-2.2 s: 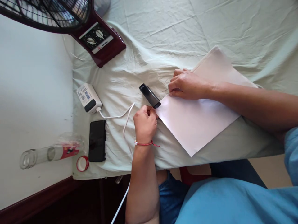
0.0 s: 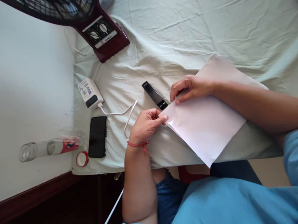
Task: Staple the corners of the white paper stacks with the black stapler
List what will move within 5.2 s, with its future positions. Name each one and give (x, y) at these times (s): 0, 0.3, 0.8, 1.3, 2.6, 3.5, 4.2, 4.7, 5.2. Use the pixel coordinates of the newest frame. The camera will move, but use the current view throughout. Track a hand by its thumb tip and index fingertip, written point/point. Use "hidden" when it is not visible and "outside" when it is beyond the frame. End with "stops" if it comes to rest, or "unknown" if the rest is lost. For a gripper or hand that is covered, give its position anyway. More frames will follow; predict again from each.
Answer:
left hand: (176, 117)/(163, 122) (177, 117)/(162, 121) (172, 111)/(162, 122) (177, 118)/(166, 123) (179, 117)/(166, 125) (180, 117)/(167, 123) (176, 115)/(164, 120) (176, 114)/(164, 120) (175, 109)/(164, 119)
right hand: (176, 106)/(172, 102) (178, 107)/(173, 105) (184, 101)/(180, 104) (183, 96)/(186, 102) (193, 102)/(193, 99) (181, 104)/(174, 104) (195, 97)/(193, 99) (189, 101)/(181, 102) (191, 102)/(187, 102)

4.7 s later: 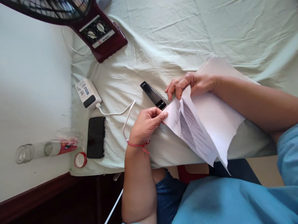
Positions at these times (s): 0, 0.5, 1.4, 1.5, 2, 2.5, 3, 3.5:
left hand: (174, 114)/(162, 120) (173, 109)/(162, 118) (162, 98)/(162, 114) (162, 99)/(162, 114) (169, 115)/(165, 118) (164, 111)/(163, 118) (169, 114)/(166, 116) (166, 110)/(163, 118)
right hand: (187, 101)/(180, 102) (189, 101)/(186, 102) (173, 106)/(170, 102) (173, 106)/(171, 102) (173, 99)/(169, 102) (171, 103)/(171, 107) (170, 102)/(175, 106) (171, 102)/(175, 105)

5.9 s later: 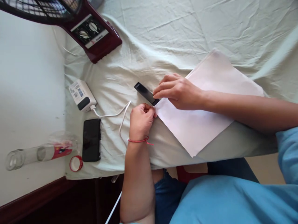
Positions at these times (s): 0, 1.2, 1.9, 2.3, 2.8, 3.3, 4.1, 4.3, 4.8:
left hand: (154, 110)/(154, 112) (169, 116)/(160, 121) (169, 116)/(158, 122) (176, 116)/(161, 118) (176, 117)/(160, 120) (175, 114)/(162, 118) (174, 116)/(162, 120) (175, 116)/(163, 120) (172, 110)/(161, 120)
right hand: (165, 96)/(153, 100) (166, 105)/(165, 103) (170, 100)/(165, 103) (171, 102)/(164, 102) (171, 102)/(163, 102) (173, 103)/(168, 105) (180, 97)/(182, 101) (180, 97)/(182, 101) (172, 102)/(175, 102)

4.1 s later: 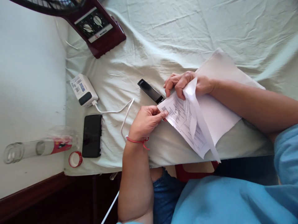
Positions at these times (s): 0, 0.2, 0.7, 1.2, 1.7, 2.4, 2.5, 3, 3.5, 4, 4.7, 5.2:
left hand: (178, 114)/(165, 118) (179, 114)/(166, 118) (177, 108)/(164, 118) (170, 109)/(163, 115) (165, 111)/(162, 116) (167, 97)/(160, 110) (171, 101)/(161, 110) (169, 110)/(162, 113) (164, 108)/(163, 113) (165, 109)/(163, 114) (161, 107)/(161, 113) (173, 110)/(162, 113)
right hand: (185, 95)/(185, 99) (185, 95)/(185, 99) (176, 100)/(178, 100) (181, 96)/(184, 99) (182, 97)/(184, 99) (177, 97)/(181, 100) (177, 97)/(181, 100) (178, 98)/(180, 99) (178, 96)/(177, 96) (177, 98)/(176, 95) (173, 104)/(173, 105) (175, 101)/(173, 102)

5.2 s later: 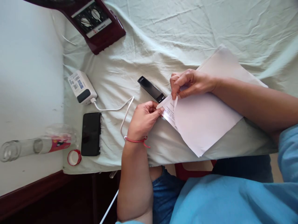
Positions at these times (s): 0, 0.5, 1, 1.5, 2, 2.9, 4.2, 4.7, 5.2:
left hand: (174, 108)/(162, 111) (166, 106)/(162, 113) (162, 105)/(162, 110) (161, 106)/(162, 109) (160, 103)/(160, 111) (162, 106)/(161, 115) (160, 106)/(161, 112) (154, 103)/(160, 109) (155, 103)/(159, 108)
right hand: (176, 99)/(173, 99) (180, 98)/(175, 99) (176, 95)/(175, 98) (167, 100)/(171, 102) (166, 101)/(171, 104) (181, 89)/(184, 90) (170, 92)/(179, 95) (168, 87)/(176, 90) (167, 88)/(156, 93)

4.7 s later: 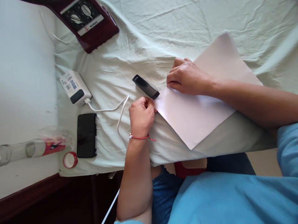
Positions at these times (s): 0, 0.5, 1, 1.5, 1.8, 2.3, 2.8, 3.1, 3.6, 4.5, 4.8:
left hand: (151, 102)/(156, 108) (151, 102)/(155, 108) (152, 103)/(155, 109) (155, 107)/(155, 112) (155, 108)/(155, 112) (156, 103)/(156, 107) (160, 102)/(157, 110) (164, 101)/(158, 109) (161, 105)/(158, 107) (161, 105)/(158, 111) (157, 103)/(157, 109)
right hand: (164, 85)/(172, 89) (162, 86)/(152, 91) (165, 93)/(152, 98) (163, 94)/(161, 98) (165, 94)/(162, 98) (172, 92)/(169, 98) (171, 90)/(168, 97) (169, 90)/(164, 95) (166, 93)/(173, 98) (167, 95)/(175, 98) (167, 96)/(176, 99)

